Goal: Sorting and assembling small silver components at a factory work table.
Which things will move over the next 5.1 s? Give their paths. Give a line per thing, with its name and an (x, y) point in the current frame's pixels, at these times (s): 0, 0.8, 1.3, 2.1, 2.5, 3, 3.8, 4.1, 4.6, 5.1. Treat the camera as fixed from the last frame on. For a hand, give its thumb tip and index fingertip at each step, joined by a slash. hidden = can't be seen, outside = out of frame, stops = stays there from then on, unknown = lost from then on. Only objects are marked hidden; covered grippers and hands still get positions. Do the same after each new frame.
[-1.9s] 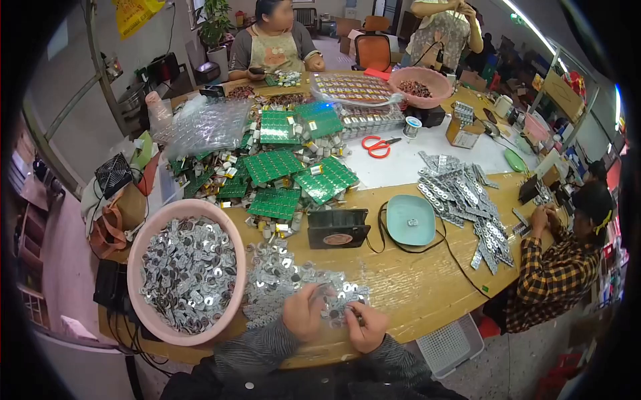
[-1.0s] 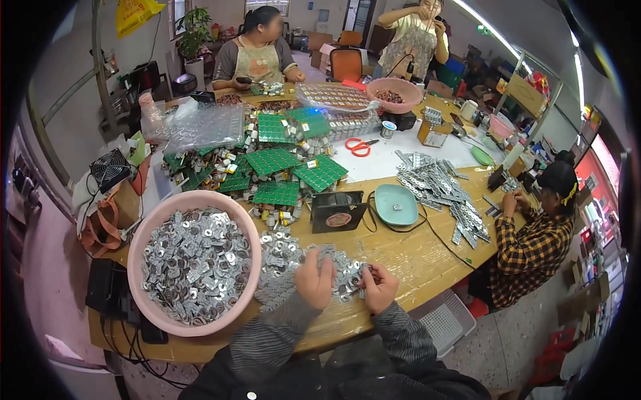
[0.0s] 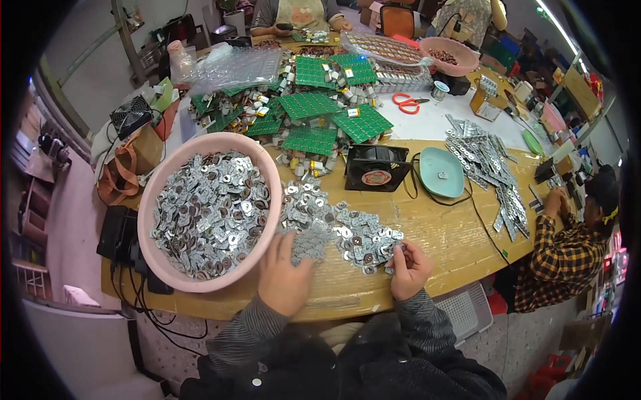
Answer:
strip of small circuit boards: hidden (303, 252) (298, 264) (335, 273) (369, 280) (357, 265) stops
silver coin cell battery: (401, 244) (376, 287) (384, 278) (413, 275) (399, 228) (390, 250) (388, 250) stops
small silver circuit board: (397, 247) (372, 287) (379, 278) (407, 275) (396, 232) (387, 255) (385, 255) stops
left hand: (310, 270)/(303, 264) (296, 270)/(297, 252) (297, 275)/(300, 249) (313, 284)/(326, 264) (359, 290)/(364, 270) (333, 276)/(340, 258) (339, 272)/(346, 258) (336, 267)/(342, 254) (337, 270)/(345, 258) (336, 273)/(343, 260)
right hand: (396, 249)/(397, 240) (371, 291)/(373, 283) (378, 281)/(380, 272) (409, 276)/(404, 270) (400, 233)/(392, 230) (393, 252)/(384, 249) (389, 254)/(380, 250) stops

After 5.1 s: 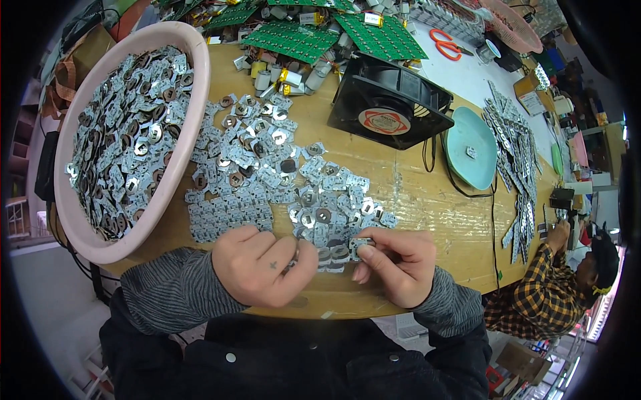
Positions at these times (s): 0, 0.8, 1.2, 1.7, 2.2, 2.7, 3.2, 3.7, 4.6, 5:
strip of small circuit boards: (322, 257) (327, 268) (328, 311) (327, 308) (326, 290) (325, 255) (319, 253) (322, 260) (314, 262) (315, 258)
silver coin cell battery: (365, 241) (372, 240) (368, 242) (368, 238) (380, 228) (387, 244) (396, 266) (344, 256) (357, 246) (357, 246)
small silver circuit board: (359, 246) (366, 245) (361, 247) (360, 244) (364, 225) hidden hidden hidden hidden hidden
left hand: (282, 255)/(296, 241) (290, 259)/(303, 252) (309, 295)/(318, 291) (306, 296)/(318, 288) (301, 276)/(313, 269) (303, 261)/(305, 245) (280, 257)/(294, 232) (282, 258)/(298, 240) (276, 251)/(290, 241) (276, 248)/(289, 239)
right hand: (363, 250)/(351, 240) (367, 251)/(358, 239) (366, 252)/(354, 240) (367, 248)/(356, 236) (373, 236)/(374, 227) outside (387, 278)/(386, 262) (358, 265)/(345, 251) (355, 256)/(346, 249) (355, 254)/(346, 247)

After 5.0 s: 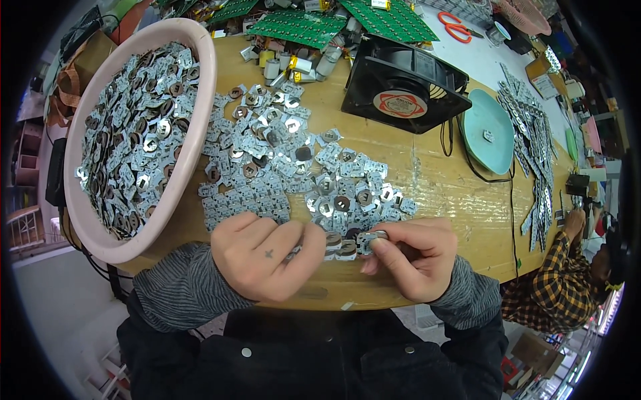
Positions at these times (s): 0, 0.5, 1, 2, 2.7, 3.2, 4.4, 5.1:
strip of small circuit boards: (335, 248) (348, 269) (337, 241) (336, 239) (337, 250) (334, 247) (337, 254) (333, 251)
silver coin cell battery: (377, 234) (381, 222) (379, 222) (374, 239) (355, 256) (359, 258) (366, 237) (367, 223)
left hand: (294, 239)/(307, 229) (302, 258)/(317, 242) (292, 243)/(308, 221) (293, 242)/(306, 220) (312, 252)/(320, 234) (316, 256)/(320, 233) (299, 255)/(322, 233) (306, 253)/(316, 236)
right hand: (375, 243)/(366, 236) (375, 235)/(367, 227) (374, 233)/(366, 234) (374, 245)/(369, 225) (364, 261)/(359, 244) (368, 260)/(368, 251) (362, 246)/(359, 246) (370, 230)/(367, 224)

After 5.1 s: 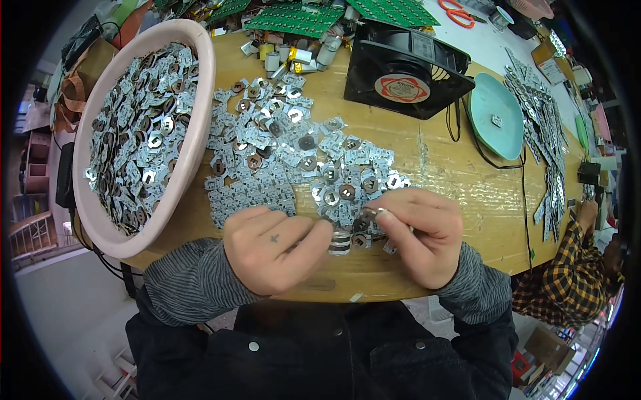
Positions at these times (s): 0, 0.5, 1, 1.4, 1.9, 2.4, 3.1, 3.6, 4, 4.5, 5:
strip of small circuit boards: (339, 241) (340, 246) (339, 241) (340, 254) (339, 248) (346, 291) (341, 249) (340, 247) (336, 236) (336, 236) (341, 242)
silver coin cell battery: (372, 211) (370, 209) (367, 244) (354, 252) (365, 245) (364, 279) (375, 232) (371, 232) (378, 207) (379, 214) (370, 241)
left hand: (312, 244)/(320, 226) (315, 251)/(320, 230) (311, 250)/(325, 223) (325, 258)/(329, 232) (333, 261)/(326, 234) (326, 280)/(333, 262) (307, 254)/(313, 231) (303, 249)/(313, 230) (320, 236)/(314, 220) (322, 234)/(328, 209) (303, 243)/(328, 219)
right hand: (376, 218)/(372, 212) (378, 216)/(372, 212) (376, 244)/(367, 231) (364, 254)/(354, 238) (367, 250)/(364, 235) (365, 284)/(356, 272) (370, 243)/(364, 242) (368, 242)/(361, 241) (378, 218)/(371, 206) (383, 217)/(377, 203) (381, 250)/(370, 232)

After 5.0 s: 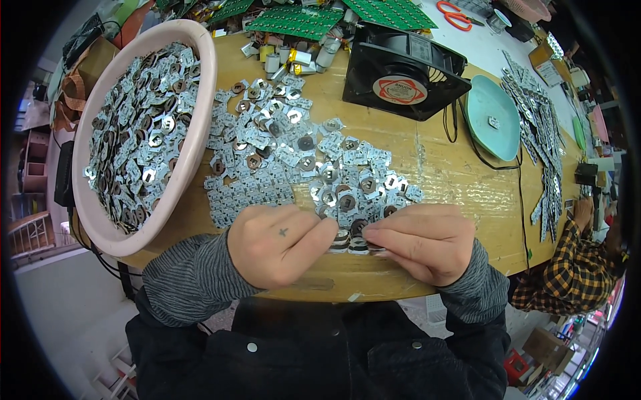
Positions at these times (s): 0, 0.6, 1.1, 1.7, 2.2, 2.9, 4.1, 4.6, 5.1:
silver coin cell battery: (370, 240) (370, 241) (374, 224) (372, 218) (391, 201) (359, 258) (374, 227) (372, 230) (375, 220)
left hand: (303, 242)/(328, 218) (314, 240)/(325, 216) (310, 238)/(323, 218) (307, 237)/(322, 218) (319, 239)/(324, 218) (315, 247)/(323, 231) (322, 245)/(335, 223) (315, 249)/(333, 229) (312, 243)/(326, 220)
right hand: (380, 249)/(370, 231) (376, 245)/(375, 233) (370, 235)/(365, 235) (373, 223)/(365, 225) (389, 209)/(388, 197) (360, 267)/(359, 246) (372, 236)/(367, 231) (368, 237)/(368, 237) (373, 227)/(377, 227)

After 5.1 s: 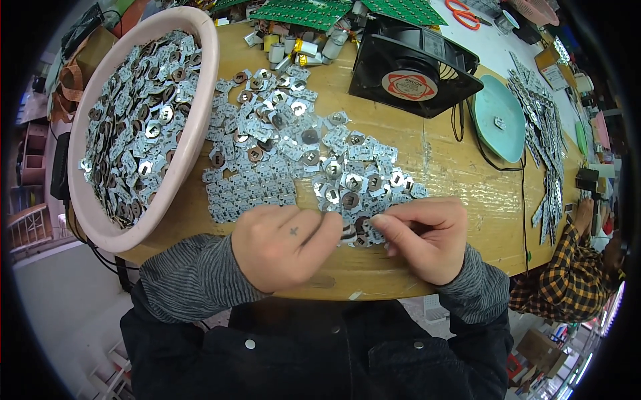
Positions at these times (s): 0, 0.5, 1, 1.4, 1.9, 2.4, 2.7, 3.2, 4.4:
silver coin cell battery: (378, 218) (372, 237) (367, 246) (365, 248) (367, 255) (379, 230) (373, 232) (376, 229) (370, 233)
left hand: (313, 240)/(328, 217) (323, 238)/(325, 217) (326, 248)/(337, 224) (308, 238)/(333, 213) (314, 246)/(337, 221) (308, 238)/(328, 214) (317, 244)/(331, 223) (311, 239)/(324, 217) (324, 236)/(327, 214)
right hand: (376, 225)/(380, 225) (377, 239)/(372, 228) (372, 245)/(370, 230) (381, 248)/(373, 236) (375, 255)/(372, 245) (374, 242)/(374, 239) (372, 239)/(375, 239) (373, 238)/(374, 240) (375, 237)/(366, 225)

